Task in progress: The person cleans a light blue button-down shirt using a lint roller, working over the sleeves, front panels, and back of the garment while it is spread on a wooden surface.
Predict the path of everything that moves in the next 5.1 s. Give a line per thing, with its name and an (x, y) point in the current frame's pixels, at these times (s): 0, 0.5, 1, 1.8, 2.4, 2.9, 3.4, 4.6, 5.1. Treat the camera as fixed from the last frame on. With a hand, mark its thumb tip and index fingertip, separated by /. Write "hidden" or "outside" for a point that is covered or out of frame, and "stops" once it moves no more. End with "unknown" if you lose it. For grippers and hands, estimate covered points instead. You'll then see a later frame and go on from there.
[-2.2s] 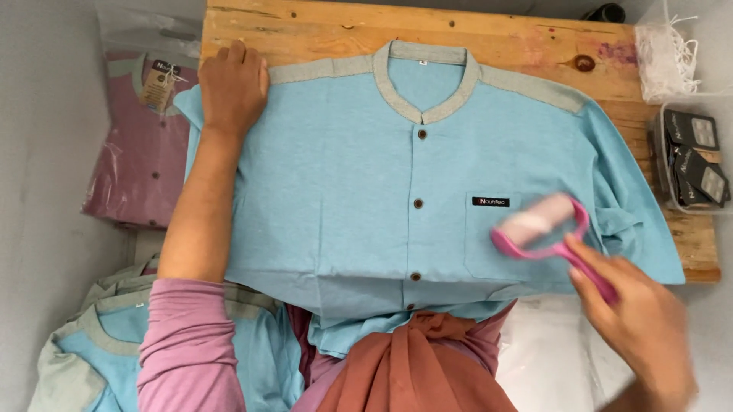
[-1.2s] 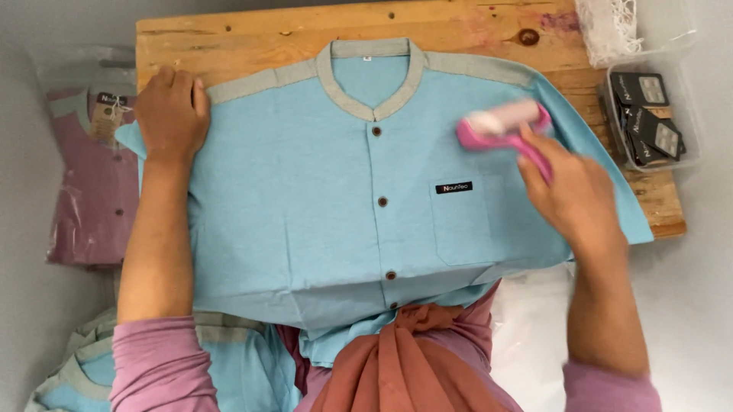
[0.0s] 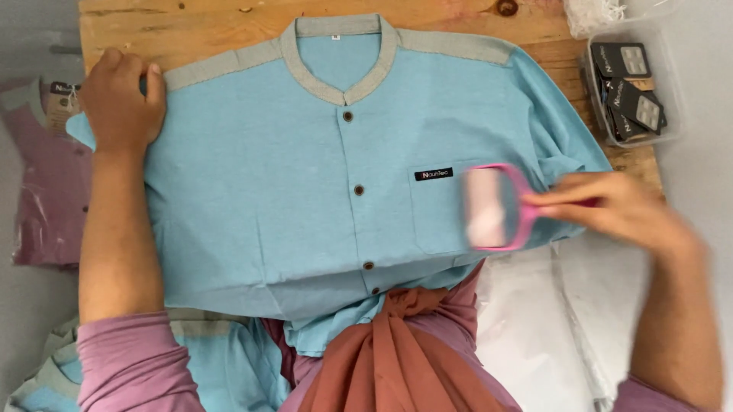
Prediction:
pink lint roller: (506, 207) (385, 197) (437, 193) (411, 218) (420, 25) (579, 185) (639, 84) stops
light blue button-down shirt: (355, 183) (355, 183) (355, 183) (355, 183) (355, 183) (355, 183) (355, 183) (357, 191) (348, 163)
left hand: (151, 67)/(141, 82) (147, 64)/(135, 82) (160, 65)/(140, 82) (163, 65)/(141, 77) (156, 64)/(145, 80) (159, 66)/(142, 77) outside (104, 310)/(103, 286) outside
right hand: (546, 219)/(524, 201) (425, 201)/(406, 191) (478, 210)/(449, 186) (445, 242)/(417, 217) (438, 46)/(435, 19) (616, 221)/(624, 177) (675, 159)/(702, 145) (639, 201)/(627, 204) (706, 3)/outside

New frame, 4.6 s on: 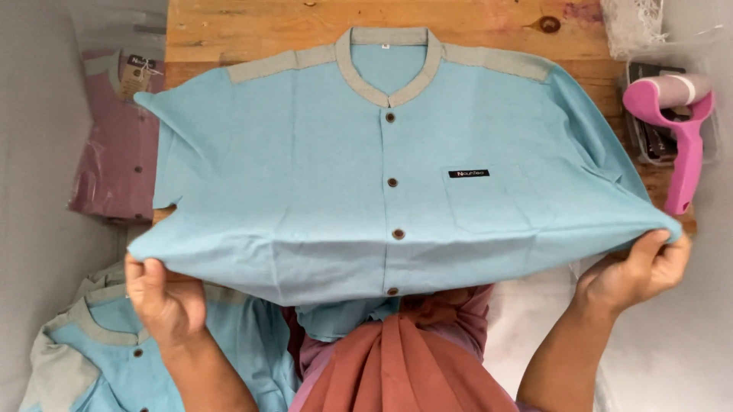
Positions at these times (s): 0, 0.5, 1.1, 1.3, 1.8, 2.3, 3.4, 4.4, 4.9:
pink lint roller: (676, 118) (676, 118) (676, 118) (676, 118) (676, 118) (672, 105) (338, 117) (377, 132) (285, 18)
light blue button-down shirt: (389, 183) (387, 152) (386, 149) (388, 145) stops
left hand: (149, 259)/(150, 239) (68, 49)/(57, 41) (198, 39)/(188, 42) (203, 41)/(196, 45) (206, 46)/(197, 47) (194, 29)/(193, 38) (188, 12)/(188, 18) (215, 35)/(212, 19) (224, 24)/(215, 26)
right hand: (665, 229)/(652, 232) outside/(730, 38) (572, 33)/(585, 32) (572, 31)/(582, 10) (545, 169)/(569, 134) (683, 139)/(678, 168) (367, 150)/(355, 116) (401, 154)/(389, 118) (316, 42)/(301, 13)

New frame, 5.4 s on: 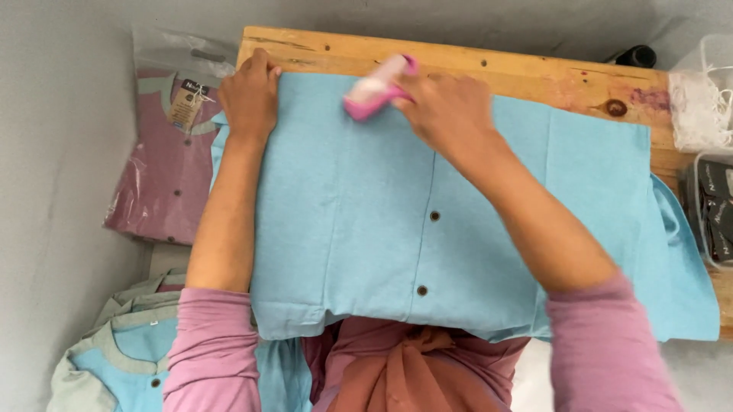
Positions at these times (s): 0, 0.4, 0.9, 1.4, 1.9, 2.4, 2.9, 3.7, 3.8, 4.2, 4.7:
pink lint roller: (384, 90) (510, 119) (471, 150) (694, 246) (515, 220) (525, 231) (498, 150) (514, 105) (533, 148) (586, 157) (587, 152)
left hand: (276, 68)/(268, 73) (270, 69)/(257, 72) (262, 68)/(252, 75) (263, 66)/(256, 70) (264, 64)/(258, 70) (262, 66)/(255, 71) (260, 66)/(254, 71) (259, 67)/(253, 74) (258, 67)/(251, 73) (258, 66)/(253, 72) (256, 70)/(248, 74)
right hand: (400, 103)/(400, 90) (543, 132)/(539, 110) (511, 165)/(497, 147) (712, 254)/(701, 228) (554, 240)/(536, 217) (552, 268)/(549, 231) (514, 191)/(515, 154) (530, 144)/(531, 110) (558, 185)/(555, 150) (622, 177)/(626, 163) (616, 154)/(623, 148)

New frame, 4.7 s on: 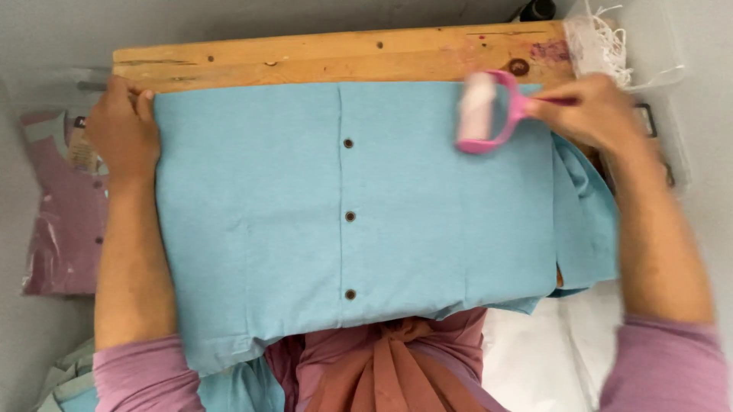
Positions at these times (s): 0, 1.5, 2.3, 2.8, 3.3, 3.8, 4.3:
pink lint roller: (496, 111) (566, 221) (496, 126) (234, 178) (363, 171) (197, 181) (364, 171)
left hand: (147, 91)/(138, 97) (154, 85)/(145, 89) (161, 86)/(158, 91) (164, 221)/(152, 225) (190, 234)/(158, 225) (127, 200)/(127, 187) (199, 279)/(172, 262)
right hand: (517, 109)/(527, 100) (595, 225)/(591, 214) (512, 158)/(534, 146) (256, 172)/(280, 168) (391, 166)/(404, 165) (223, 176)/(251, 171) (382, 170)/(407, 168)

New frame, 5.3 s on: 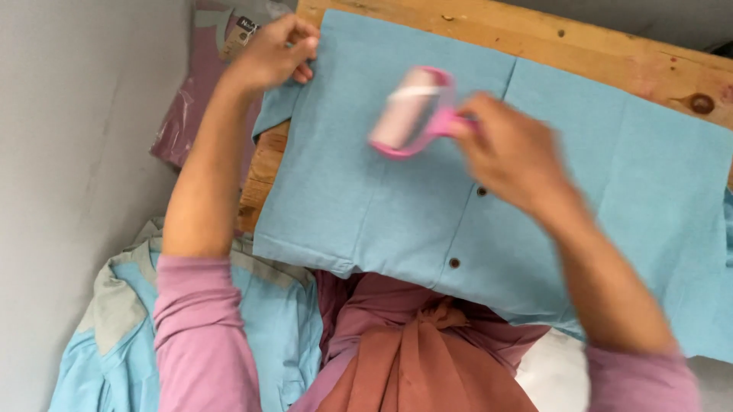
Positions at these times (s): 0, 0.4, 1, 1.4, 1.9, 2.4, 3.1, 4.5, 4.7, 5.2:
pink lint roller: (419, 114) (390, 139) (407, 110) (461, 130) (369, 28) (510, 169) (404, 188) (509, 240) (642, 298) (544, 184)
left hand: (315, 42)/(311, 41) (316, 89)/(313, 53) (310, 91)/(311, 38) (304, 88)/(311, 32) (305, 90)/(304, 41) (304, 90)/(322, 59) (301, 82)/(320, 53) (279, 156)/(259, 159) (275, 154)/(254, 163) (274, 163)/(279, 133)
right hand: (444, 125)/(458, 124) (421, 150)/(422, 142) (436, 118)/(449, 120) (488, 138)/(497, 133) (399, 35)/(406, 31) (545, 177)/(549, 171) (430, 205)/(434, 196) (550, 258)/(549, 248) (681, 318)/(678, 315) (590, 203)/(589, 200)

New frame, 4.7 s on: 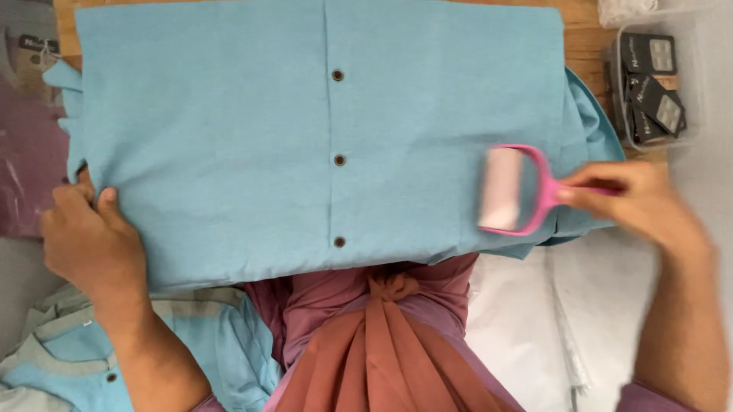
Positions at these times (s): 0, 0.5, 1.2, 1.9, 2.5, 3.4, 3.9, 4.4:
pink lint roller: (522, 191) (389, 116) (383, 31) (406, 119) (175, 189) (186, 37) (622, 115) (674, 102)
left hand: (108, 183)/(88, 202) (110, 194)/(98, 159) (116, 6)/outside (98, 21)/outside (102, 35)/(78, 23) outside outside (87, 125)/(70, 115)
right hand: (557, 196)/(556, 194) (434, 120)/(436, 117) (428, 25)/(434, 26) (476, 150)/(446, 116) (248, 204)/(200, 188) (247, 73)/(208, 33) (616, 160)/(639, 152) (603, 159)/(596, 162)

